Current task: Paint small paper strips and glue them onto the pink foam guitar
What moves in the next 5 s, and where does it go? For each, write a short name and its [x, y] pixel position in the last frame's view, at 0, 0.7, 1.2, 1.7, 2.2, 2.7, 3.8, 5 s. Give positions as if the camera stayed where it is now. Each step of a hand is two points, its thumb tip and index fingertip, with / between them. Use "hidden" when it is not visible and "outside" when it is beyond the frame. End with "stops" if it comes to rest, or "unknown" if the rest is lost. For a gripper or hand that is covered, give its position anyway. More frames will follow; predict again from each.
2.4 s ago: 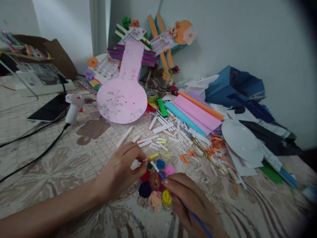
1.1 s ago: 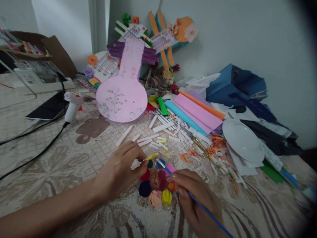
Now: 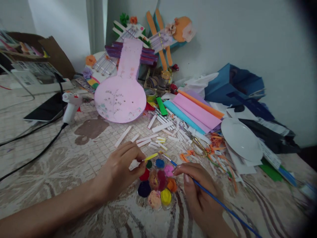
blue paintbrush: [212, 195] [224, 193] [224, 196] [222, 192] [221, 196] [221, 194] [218, 190] [195, 196]
left hand: [141, 159]/[143, 164] [144, 154]/[144, 156] stops
right hand: [184, 181]/[176, 174] [198, 183]/[192, 174] [195, 184]/[189, 175] [195, 183]/[188, 174] [194, 183]/[188, 174] [194, 184]/[188, 174] [195, 183]/[189, 174] [184, 195]/[177, 183]

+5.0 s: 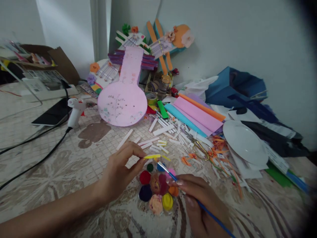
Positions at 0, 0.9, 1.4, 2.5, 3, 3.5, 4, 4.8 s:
blue paintbrush: [196, 201] [191, 202] [210, 196] [210, 196] [193, 202] [198, 203] [195, 203] [185, 209]
left hand: [142, 159]/[144, 160] [144, 160]/[147, 163] [143, 157]/[143, 158] [145, 157]/[142, 160] [147, 156]/[145, 165] [144, 162]/[146, 165] [145, 164]/[147, 167] [144, 163]/[145, 169]
right hand: [186, 199]/[178, 187] [179, 195]/[170, 183] [190, 188]/[183, 176] [193, 189]/[186, 178] [182, 198]/[175, 185] [183, 197]/[175, 185] [181, 196]/[172, 184] [178, 207]/[168, 194]

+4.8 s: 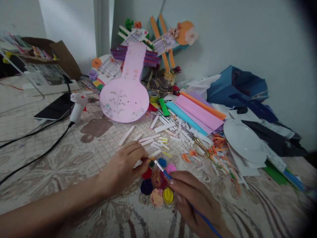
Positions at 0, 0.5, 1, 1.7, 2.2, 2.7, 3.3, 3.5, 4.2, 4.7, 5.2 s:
blue paintbrush: [187, 201] [197, 196] [216, 173] [203, 180] [201, 182] [220, 195] [202, 207] [207, 201] [204, 206] [213, 203] [203, 207]
left hand: [147, 158]/[148, 163] [149, 160]/[148, 164] [146, 155]/[146, 159] [146, 158]/[145, 162] [148, 160]/[148, 163] [149, 160]/[148, 164] [150, 161]/[148, 167] stops
right hand: [180, 199]/[171, 186] [182, 189]/[175, 177] [199, 167]/[193, 163] [192, 182]/[189, 189] [190, 183]/[186, 192] [200, 185]/[191, 179] [181, 191]/[171, 182] [183, 187]/[174, 178] [182, 191]/[173, 182] [187, 188]/[179, 178] [182, 190]/[173, 181]

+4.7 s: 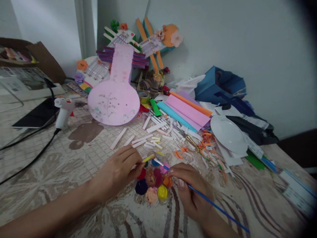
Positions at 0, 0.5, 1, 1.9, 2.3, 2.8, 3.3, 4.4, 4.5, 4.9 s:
blue paintbrush: [200, 193] [192, 198] [199, 195] [198, 191] [199, 192] [197, 192] [192, 194] [194, 198] [197, 197] [193, 199]
right hand: [178, 182]/[169, 175] [174, 186]/[164, 178] [177, 184]/[168, 175] [178, 182]/[169, 174] [179, 182]/[171, 174] [178, 183]/[170, 175] [178, 186]/[169, 178] [175, 188]/[165, 182] [176, 186]/[166, 180] [175, 189]/[164, 183]

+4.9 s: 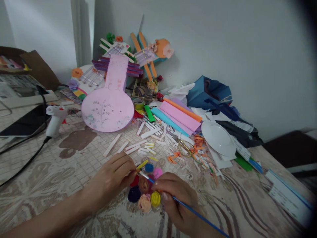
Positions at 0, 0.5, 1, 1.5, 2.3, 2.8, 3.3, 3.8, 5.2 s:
blue paintbrush: [182, 204] [186, 195] [184, 203] [191, 198] [189, 197] [184, 196] [179, 197] [182, 198] [201, 186]
right hand: [165, 194]/[155, 189] [168, 189]/[158, 183] [168, 191]/[158, 185] [171, 186]/[162, 180] [170, 189]/[162, 181] [169, 193]/[159, 185] [167, 196]/[157, 186] [168, 196]/[159, 186] [184, 180]/[176, 174]

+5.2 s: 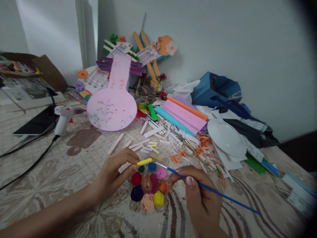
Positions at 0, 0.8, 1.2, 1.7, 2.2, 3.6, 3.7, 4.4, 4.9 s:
blue paintbrush: [206, 187] [205, 163] [211, 160] [214, 160] [207, 157] [184, 161] [184, 161] [194, 154] [188, 150]
small yellow-painted paper strip: [145, 161] [145, 143] [163, 146] hidden hidden hidden hidden hidden hidden
left hand: [136, 165]/[139, 170] [140, 146]/[141, 148] [160, 148]/[159, 149] [162, 146]/[160, 150] [148, 145]/[146, 147] [161, 157]/[165, 154] [161, 157]/[165, 154] [150, 149]/[153, 150] [142, 151]/[144, 152]
right hand: [188, 180]/[179, 174] [194, 157]/[186, 157] [200, 155]/[194, 154] [204, 153]/[196, 154] [197, 153]/[190, 153] [177, 157]/[171, 154] [176, 158]/[170, 154] [187, 150]/[182, 149] [183, 147]/[176, 146]

